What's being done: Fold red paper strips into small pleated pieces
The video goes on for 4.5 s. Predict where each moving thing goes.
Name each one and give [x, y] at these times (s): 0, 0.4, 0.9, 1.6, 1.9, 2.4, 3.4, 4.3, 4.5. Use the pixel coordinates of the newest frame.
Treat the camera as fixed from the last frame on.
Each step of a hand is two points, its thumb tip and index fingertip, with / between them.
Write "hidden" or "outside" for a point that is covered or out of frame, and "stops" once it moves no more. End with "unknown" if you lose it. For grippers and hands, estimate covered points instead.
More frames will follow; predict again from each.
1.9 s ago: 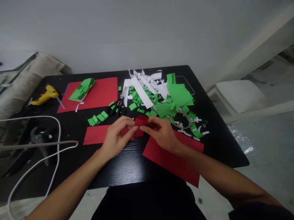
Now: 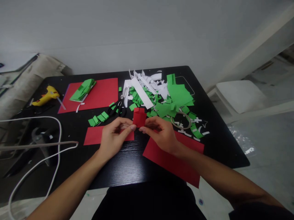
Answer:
folded red paper strip: [139, 118] [138, 118] [139, 120] [139, 133] [139, 134] [139, 135] [139, 136] [139, 133] [140, 131]
left hand: [135, 126]/[133, 124] [136, 125]/[131, 125] [134, 126]/[137, 123] [136, 128]/[137, 126] [136, 128]/[138, 127] [137, 128]/[138, 127] [137, 128]/[137, 128] [135, 125]/[136, 125] [134, 124]/[135, 122]

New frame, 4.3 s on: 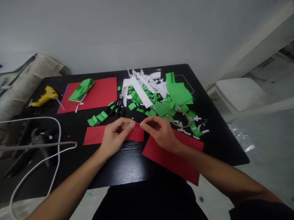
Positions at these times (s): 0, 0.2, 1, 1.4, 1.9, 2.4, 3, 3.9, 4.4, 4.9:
folded red paper strip: [138, 132] [139, 130] [137, 131] [137, 127] [137, 126] [136, 134] [136, 129] [138, 124] stops
left hand: [134, 124]/[135, 124] [133, 123]/[134, 121] [134, 124]/[133, 127] [133, 121]/[131, 126] [132, 122]/[132, 124] [134, 122]/[135, 124] [130, 119]/[133, 117] [136, 129]/[138, 125] [134, 125]/[135, 127] [134, 123]/[135, 128]
right hand: [139, 125]/[142, 125] [140, 123]/[142, 123] [139, 124]/[141, 123] [138, 128]/[139, 126] [139, 127]/[140, 123] [141, 128]/[134, 125] [139, 127]/[140, 124] [139, 131]/[139, 121] [140, 127]/[142, 126] [139, 128]/[140, 121]

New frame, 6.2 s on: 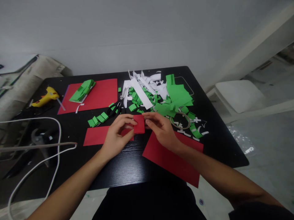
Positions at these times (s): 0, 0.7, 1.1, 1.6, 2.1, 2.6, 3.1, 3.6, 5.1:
folded red paper strip: [139, 124] [135, 129] [136, 128] [138, 132] [140, 129] [139, 129] [138, 131] [139, 132] [140, 138]
right hand: [145, 120]/[142, 116] [138, 130]/[139, 125] [138, 129]/[140, 125] [140, 127]/[140, 122] [141, 126]/[144, 120] [141, 127]/[140, 125] [142, 128]/[139, 125] [142, 127]/[140, 126] [140, 127]/[139, 123]

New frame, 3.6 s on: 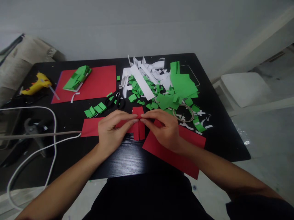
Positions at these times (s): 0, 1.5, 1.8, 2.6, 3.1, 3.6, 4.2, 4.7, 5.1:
folded red paper strip: [139, 123] [140, 130] [140, 130] [140, 132] [139, 133] [139, 130] [140, 131] [139, 130] [136, 128]
left hand: [136, 120]/[138, 117] [137, 120]/[137, 115] [138, 120]/[137, 116] [139, 121]/[138, 120] [138, 121]/[137, 121] [137, 118]/[135, 119] [135, 118]/[133, 121] [136, 119]/[135, 121] [134, 116]/[132, 120]

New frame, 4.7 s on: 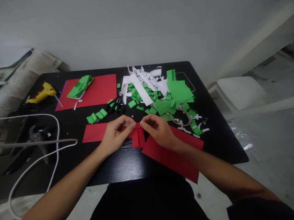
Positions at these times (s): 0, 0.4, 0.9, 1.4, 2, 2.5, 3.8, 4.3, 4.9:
folded red paper strip: [138, 135] [136, 132] [138, 120] [138, 127] stops
left hand: [136, 124]/[134, 126] [133, 121]/[132, 125] [134, 122]/[135, 120] [132, 123]/[136, 122] [133, 125]/[136, 122] [136, 124]/[134, 122] [137, 126]/[135, 121] [135, 124]/[136, 122] [137, 124]/[137, 122]
right hand: [140, 123]/[140, 124] [142, 126]/[139, 120] [140, 124]/[142, 118] [141, 123]/[141, 122] [139, 125]/[139, 119] [139, 125]/[139, 121] [139, 125]/[139, 124] [139, 126]/[139, 121] [140, 125]/[140, 123]

